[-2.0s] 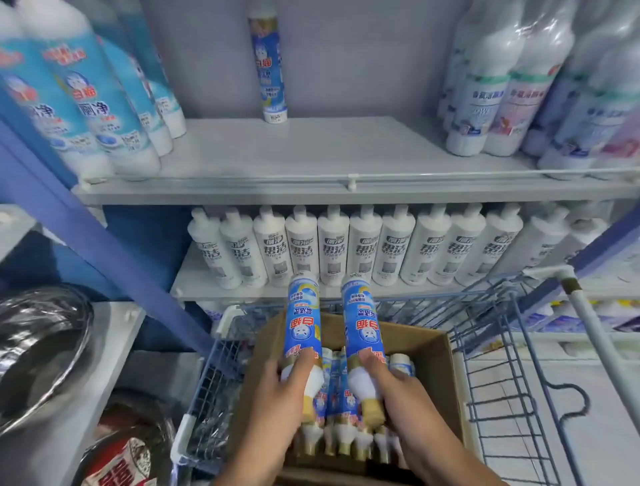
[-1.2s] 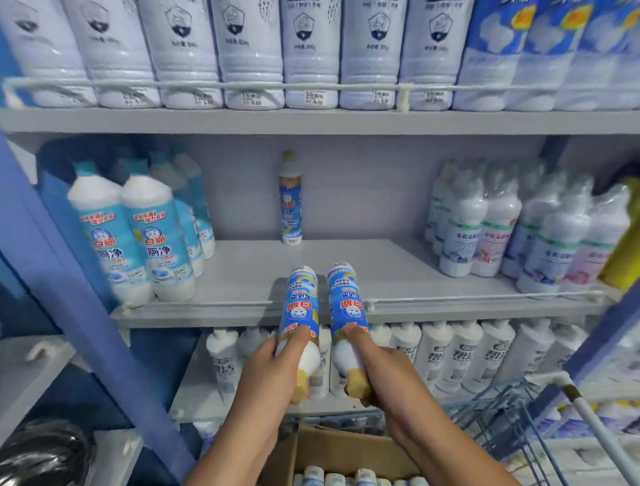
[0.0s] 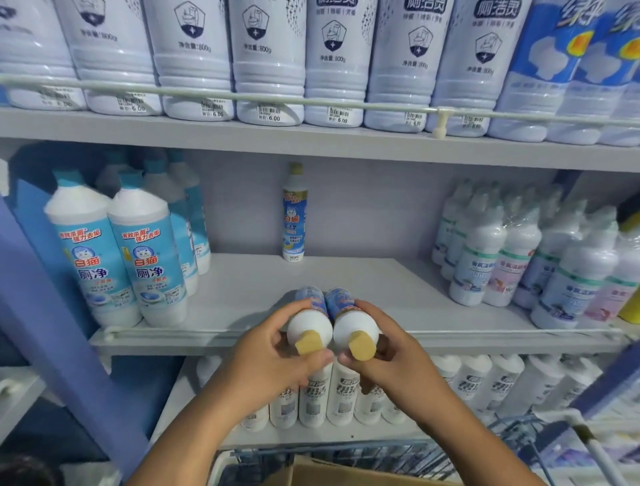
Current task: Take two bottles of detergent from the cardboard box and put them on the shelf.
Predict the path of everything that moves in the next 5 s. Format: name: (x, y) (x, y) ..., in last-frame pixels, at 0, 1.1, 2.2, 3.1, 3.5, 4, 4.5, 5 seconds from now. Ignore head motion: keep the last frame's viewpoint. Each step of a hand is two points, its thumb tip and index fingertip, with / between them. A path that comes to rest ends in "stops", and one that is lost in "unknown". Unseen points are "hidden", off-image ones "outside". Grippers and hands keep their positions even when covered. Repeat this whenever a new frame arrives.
blue-label detergent bottle with gold cap: (309, 319) (316, 265) (320, 228) (319, 225) (316, 221) (315, 218) stops
blue-label detergent bottle with gold cap: (349, 319) (353, 264) (347, 226) (347, 220) (345, 216) stops
left hand: (332, 359)/(317, 302) (322, 298)/(315, 271) (324, 258)/(314, 253) (326, 259)/(313, 248) (325, 252)/(307, 252) (320, 251)/(305, 254) (320, 249)/(305, 248) (322, 244)/(308, 264)
right hand: (340, 360)/(351, 304) (338, 295)/(347, 276) (344, 252)/(344, 241) (335, 250)/(349, 240) (332, 251)/(346, 240) stops

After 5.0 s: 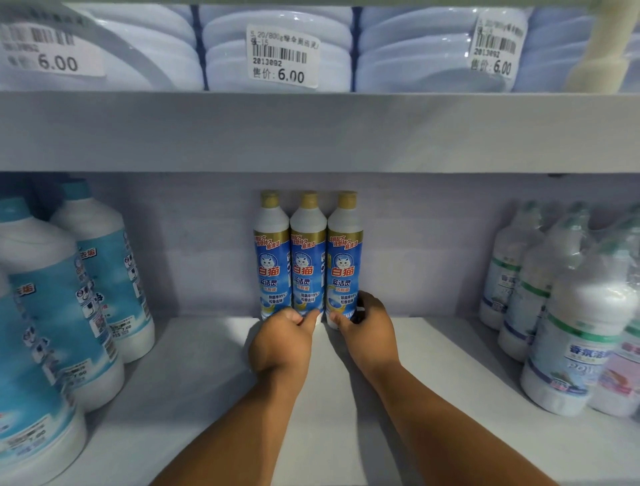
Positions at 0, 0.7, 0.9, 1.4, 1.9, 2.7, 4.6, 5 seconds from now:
left hand: (316, 306)/(297, 332) (310, 288)/(267, 268) (312, 288)/(270, 268) (288, 300)/(270, 282) (290, 307)/(268, 291) (298, 411)/(274, 350) unknown
right hand: (332, 309)/(346, 294) (331, 309)/(346, 293) (331, 308)/(346, 293) (332, 309)/(346, 292) (329, 310)/(342, 298) (380, 457)/(401, 377) outside outside

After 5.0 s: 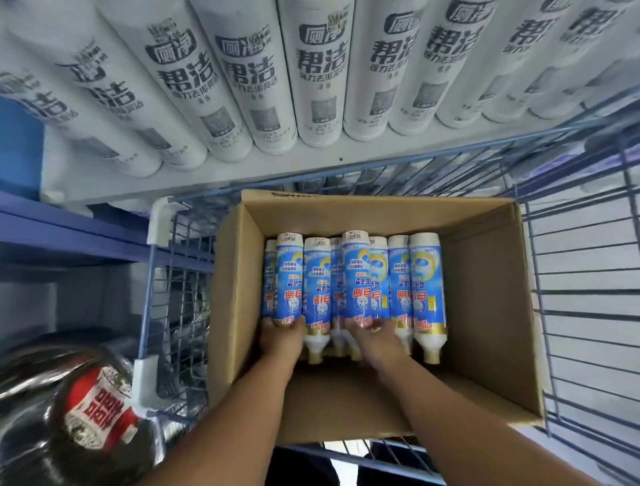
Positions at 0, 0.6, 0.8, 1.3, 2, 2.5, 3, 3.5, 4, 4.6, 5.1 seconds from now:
blue-label detergent bottle with gold cap: (288, 291) (297, 306) (316, 320) (316, 414) hidden hidden hidden hidden hidden hidden hidden
blue-label detergent bottle with gold cap: (358, 289) (367, 314) (379, 334) (528, 423) hidden hidden hidden hidden hidden hidden hidden
left hand: (304, 320)/(281, 319) (311, 317)/(299, 331) (333, 336)/(312, 343) (351, 451)/(357, 418) unknown
right hand: (350, 323)/(376, 322) (356, 329)/(364, 342) (373, 358)/(373, 359) outside/(455, 474) unknown

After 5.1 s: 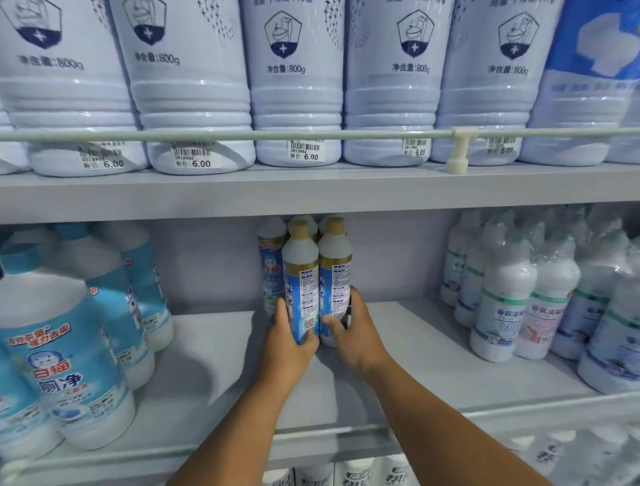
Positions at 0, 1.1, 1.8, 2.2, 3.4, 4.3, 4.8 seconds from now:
left hand: (317, 332)/(293, 298) (315, 322)/(300, 314) (316, 322)/(298, 310) (318, 318)/(297, 307) (315, 318)/(295, 306) (366, 456)/(337, 391) outside
right hand: (328, 318)/(333, 291) (327, 317)/(336, 292) (328, 316)/(338, 293) (326, 313)/(338, 294) (325, 315)/(337, 302) outside/(428, 413) outside

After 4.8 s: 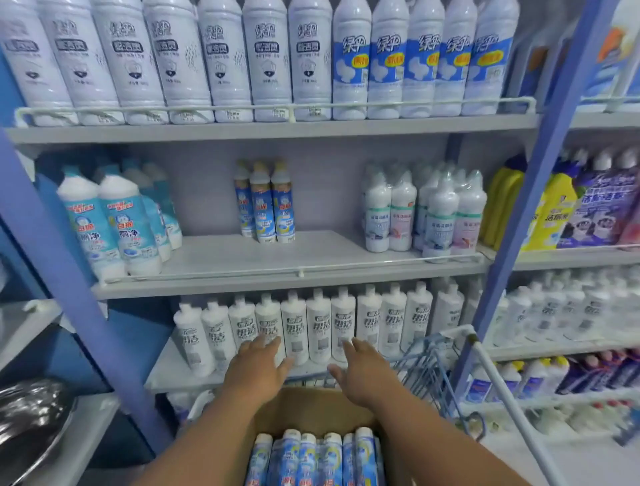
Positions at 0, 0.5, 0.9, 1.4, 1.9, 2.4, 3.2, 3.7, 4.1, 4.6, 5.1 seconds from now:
blue-label detergent bottle with gold cap: hidden (285, 481) (285, 481) (286, 480) (286, 467) (284, 447) (238, 297) (229, 259) (236, 259) (236, 254) (232, 242)
blue-label detergent bottle with gold cap: hidden outside outside outside outside (334, 453) (303, 294) (280, 270) (283, 269) (277, 266) (278, 255)
left hand: (290, 354)/(277, 332) (289, 434)/(276, 422) (289, 469)/(275, 479) outside (295, 472)/(278, 484) (296, 452)/(286, 471) (240, 299)/(234, 320) (229, 251)/(227, 276) (238, 251)/(234, 269) (243, 292)/(239, 250) (243, 264)/(239, 234)
right hand: (331, 362)/(346, 335) (331, 432)/(350, 414) (348, 468)/(365, 476) outside outside (321, 459)/(326, 476) (293, 309)/(295, 325) (256, 260)/(261, 274) (259, 251)/(262, 268) (255, 290)/(260, 246) (245, 263)/(260, 233)

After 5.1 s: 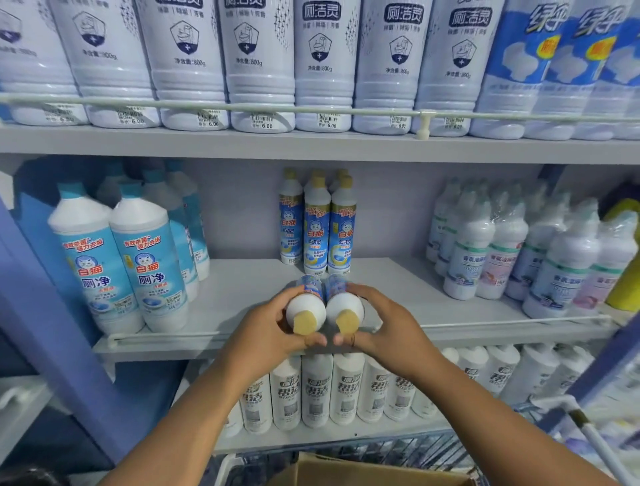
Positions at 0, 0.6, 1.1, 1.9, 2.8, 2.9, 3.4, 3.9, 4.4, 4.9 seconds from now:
blue-label detergent bottle with gold cap: (306, 305) (310, 253) (309, 245) (289, 225) (290, 221) (289, 221) (289, 221) (291, 212) stops
blue-label detergent bottle with gold cap: (343, 303) (339, 253) (338, 250) (329, 242) (329, 241) (329, 240) (329, 240) (321, 239) (304, 240) (292, 241)
left hand: (328, 345)/(314, 292) (324, 216)/(306, 239) (320, 281)/(309, 249) (303, 267)/(282, 245) (297, 266)/(287, 253) (299, 264)/(285, 253) (300, 264)/(284, 255) (317, 270)/(308, 250) (315, 273)/(297, 257) (303, 273)/(285, 261)
right hand: (332, 343)/(342, 290) (332, 203)/(337, 223) (325, 263)/(332, 251) (314, 278)/(332, 263) (315, 276)/(330, 263) (315, 276)/(329, 264) (314, 277)/(325, 264) (313, 283)/(318, 269) (311, 283)/(313, 272) (319, 281)/(319, 276)

